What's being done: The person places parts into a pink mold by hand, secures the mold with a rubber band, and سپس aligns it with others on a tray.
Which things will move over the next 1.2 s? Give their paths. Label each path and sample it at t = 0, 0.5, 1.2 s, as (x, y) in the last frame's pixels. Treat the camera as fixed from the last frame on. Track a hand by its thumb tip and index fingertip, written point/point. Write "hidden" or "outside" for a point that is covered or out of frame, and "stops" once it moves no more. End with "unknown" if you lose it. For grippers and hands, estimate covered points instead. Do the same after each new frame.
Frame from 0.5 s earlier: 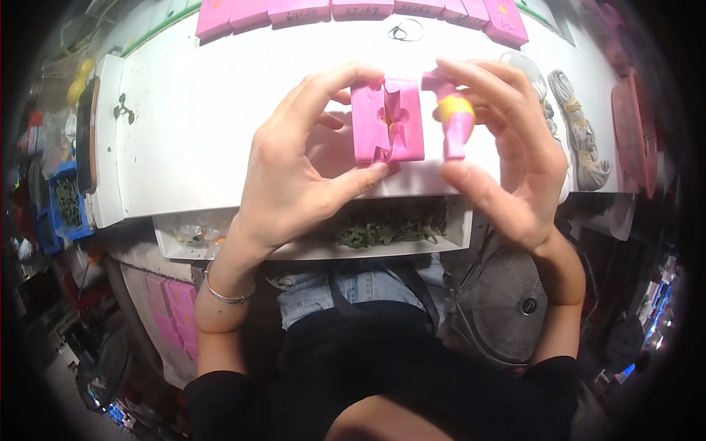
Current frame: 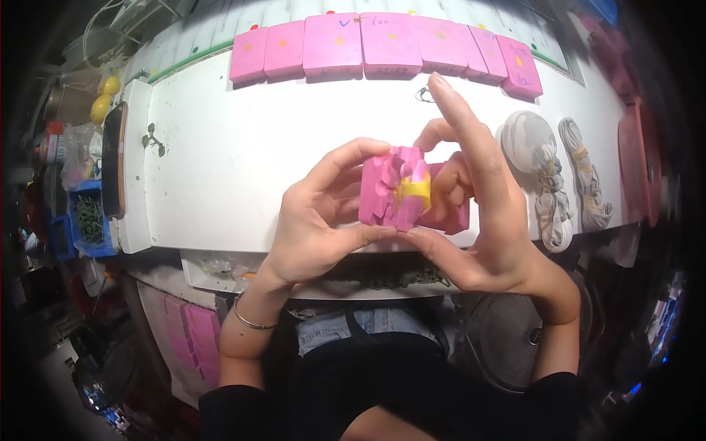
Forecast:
pink mold insert with yellow ring: (413, 191) (408, 191) (415, 162)
left hand: (394, 231)/(383, 141) (400, 234)/(389, 142) (409, 205)/(383, 149)
right hand: (413, 227)/(438, 77) (423, 214)/(420, 97) (401, 235)/(391, 149)

